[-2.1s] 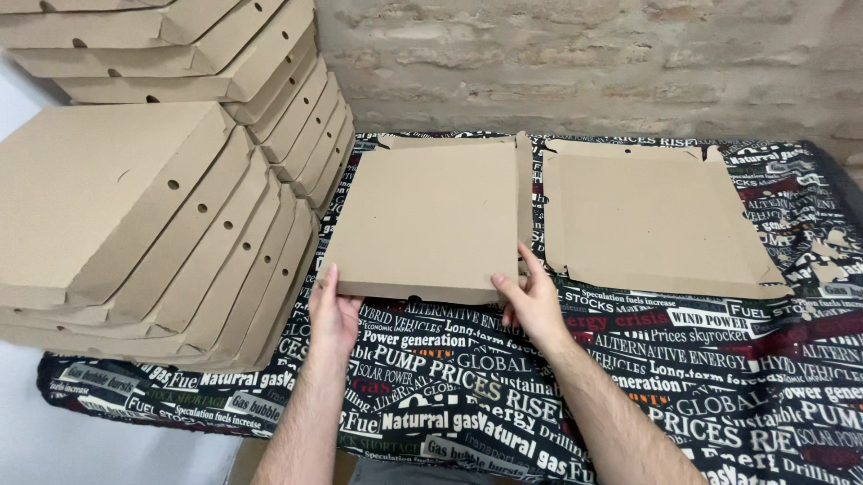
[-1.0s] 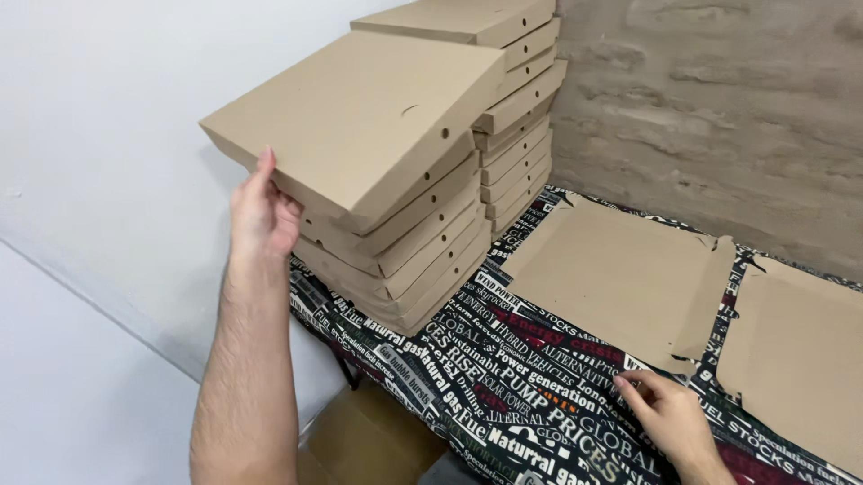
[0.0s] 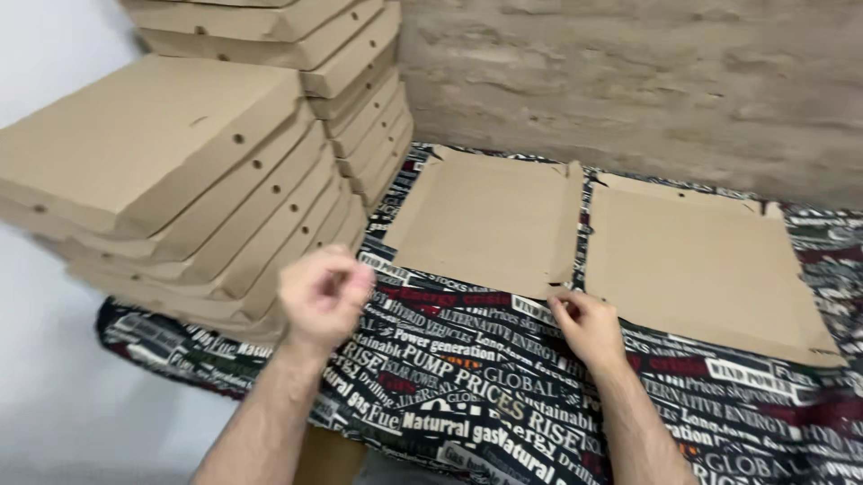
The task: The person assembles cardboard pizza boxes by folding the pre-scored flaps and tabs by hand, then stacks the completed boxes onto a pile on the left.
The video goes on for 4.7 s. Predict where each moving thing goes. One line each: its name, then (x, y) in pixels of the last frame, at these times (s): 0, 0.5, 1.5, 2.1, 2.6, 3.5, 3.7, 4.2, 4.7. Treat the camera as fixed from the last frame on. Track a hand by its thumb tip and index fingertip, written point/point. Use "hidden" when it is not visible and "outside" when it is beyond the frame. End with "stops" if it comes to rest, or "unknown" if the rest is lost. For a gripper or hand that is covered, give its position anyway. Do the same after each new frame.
cardboard pizza box base: (485, 220) (485, 222) (527, 248) (550, 242) (553, 237) (552, 265) (560, 260) (576, 248) (582, 247)
left hand: (376, 275)/(368, 281) (531, 301)/(530, 284) (551, 337)/(537, 337) (548, 317)/(544, 316) (536, 301)/(527, 298) (457, 279)/(449, 280) (457, 264)/(449, 241) (556, 333)/(551, 326) (546, 319)/(543, 318)
right hand: (551, 302)/(552, 298) (590, 288)/(586, 289) (595, 281)/(588, 297) (590, 279)/(590, 294) (586, 277)/(578, 289) (672, 271)/(642, 282) (655, 267)/(634, 283) (612, 275)/(607, 286) (615, 278)/(607, 285)

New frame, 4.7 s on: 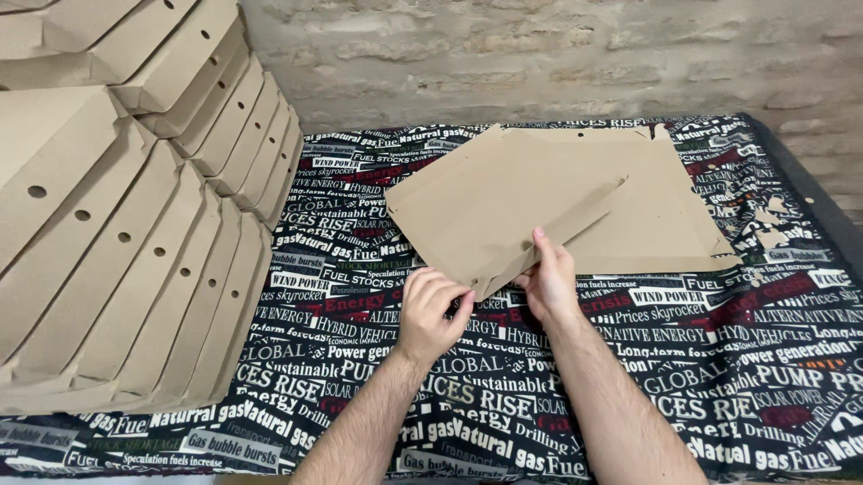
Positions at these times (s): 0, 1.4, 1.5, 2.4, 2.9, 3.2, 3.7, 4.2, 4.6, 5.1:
cardboard pizza box base: (499, 209) (493, 226) (486, 231) (508, 206) (503, 203) (502, 199) (515, 194) (515, 191) (397, 230) (385, 230)
left hand: (475, 292)/(471, 292) (372, 266)/(366, 268) (369, 266)/(364, 266) (477, 293)/(474, 289) (484, 301)/(465, 282) (484, 298)/(473, 303) (479, 287)/(468, 293) (486, 300)/(466, 280) (461, 297)/(450, 291) (455, 292)/(444, 283)
right hand: (538, 232)/(532, 240) (615, 218)/(571, 223) (608, 219)/(573, 228) (565, 226)/(562, 235) (560, 228)/(562, 232) (557, 230)/(559, 238) (561, 225)/(562, 233) (567, 225)/(567, 227) (578, 240)/(580, 231) (554, 276)/(563, 249)

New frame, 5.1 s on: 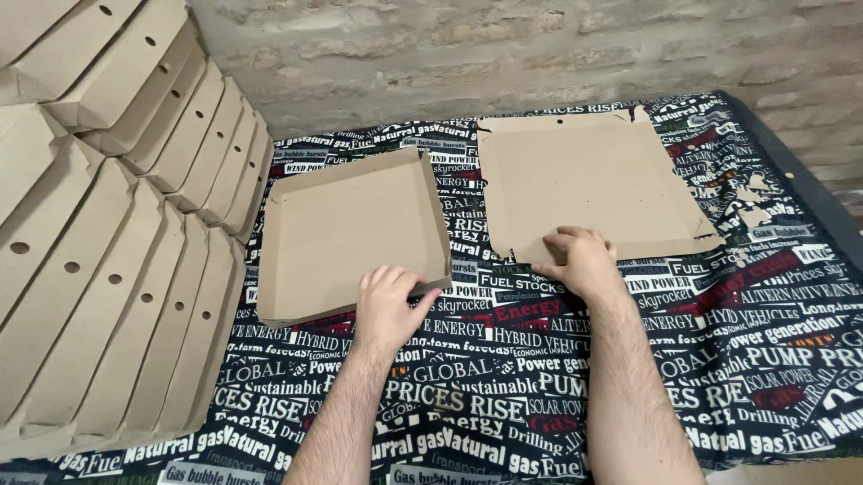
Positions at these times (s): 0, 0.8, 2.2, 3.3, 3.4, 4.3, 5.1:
cardboard pizza box lid: (589, 186) (493, 207) (590, 203) (506, 136) (493, 156) (509, 198) (516, 193)
left hand: (435, 293)/(423, 285) (477, 261)/(477, 246) (506, 250)/(513, 249) (411, 252)/(393, 247) (387, 259)/(372, 254) (472, 300)/(455, 260) (467, 287)/(463, 286)
right hand: (536, 269)/(543, 241) (510, 239)/(512, 234) (540, 227)/(525, 215) (643, 213)/(595, 210) (646, 209)/(598, 206) (567, 219)/(568, 215) (548, 220)/(554, 216)

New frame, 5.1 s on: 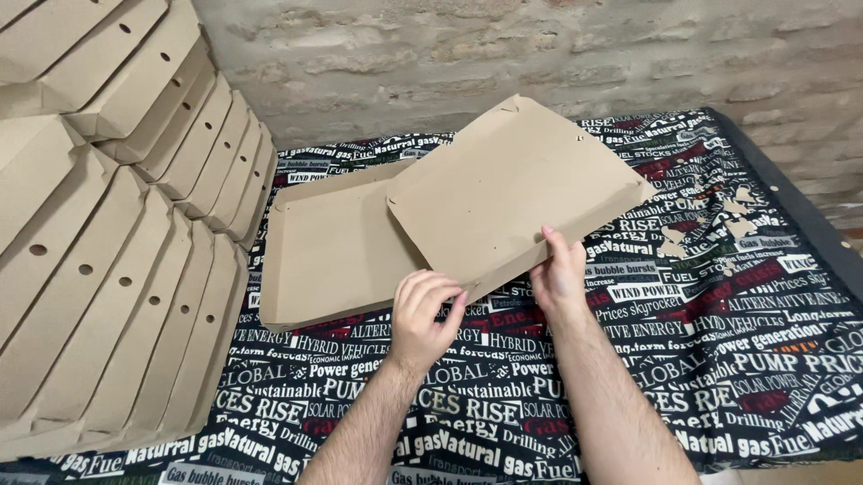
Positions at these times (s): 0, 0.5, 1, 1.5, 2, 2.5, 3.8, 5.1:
cardboard pizza box lid: (512, 195) (516, 193) (506, 190) (501, 229) (496, 201) (503, 203) (497, 241) (498, 193)
left hand: (466, 293)/(462, 291) (463, 292)/(460, 292) (455, 284)/(448, 280) (388, 284)/(385, 283) (497, 314)/(486, 291) (476, 300)/(472, 300) (374, 281)/(372, 275) (482, 308)/(472, 306)
right hand: (545, 229)/(551, 226) (542, 231)/(548, 224) (545, 226)/(552, 208) (616, 215)/(574, 216) (557, 223)/(543, 220) (553, 227)/(547, 222) (598, 226)/(562, 231) (544, 229)/(546, 224)

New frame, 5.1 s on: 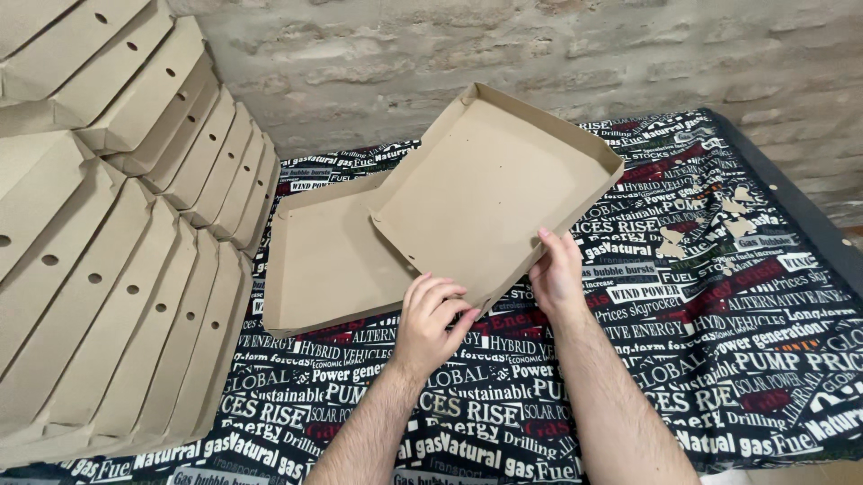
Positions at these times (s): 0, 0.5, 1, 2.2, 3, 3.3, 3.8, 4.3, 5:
cardboard pizza box base: (352, 252) (354, 246) (385, 240) (429, 290) (437, 274) hidden hidden hidden hidden
cardboard pizza box lid: (494, 195) (574, 163) (582, 156) (419, 232) (434, 247) (435, 253) stops
left hand: (479, 310)/(469, 308) (331, 322)/(286, 291) (330, 327)/(311, 322) (373, 340)/(340, 331) (374, 344)/(354, 335) (370, 346)/(355, 334) (373, 342)/(364, 307) (373, 343)/(365, 309) (359, 313)/(347, 302)
right hand: (541, 230)/(543, 226) (625, 221)/(623, 219) (601, 208)/(619, 193) (431, 281)/(408, 245) (454, 308)/(427, 285) (446, 324)/(423, 303) (508, 257)/(528, 238) (528, 270)/(540, 289) (520, 273)/(529, 279)

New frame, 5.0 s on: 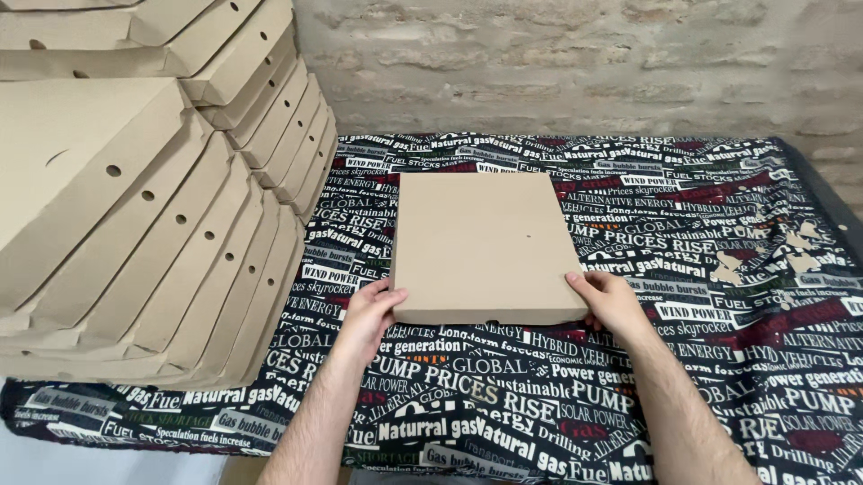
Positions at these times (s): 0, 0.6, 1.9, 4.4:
cardboard pizza box lid: (484, 247) (489, 279) (488, 222) outside
left hand: (405, 292)/(391, 281) (387, 226)/(384, 234) (448, 306)/(435, 280) outside
right hand: (568, 276)/(574, 284) (592, 277)/(587, 272) (581, 265)/(578, 251) (528, 287)/(529, 287)

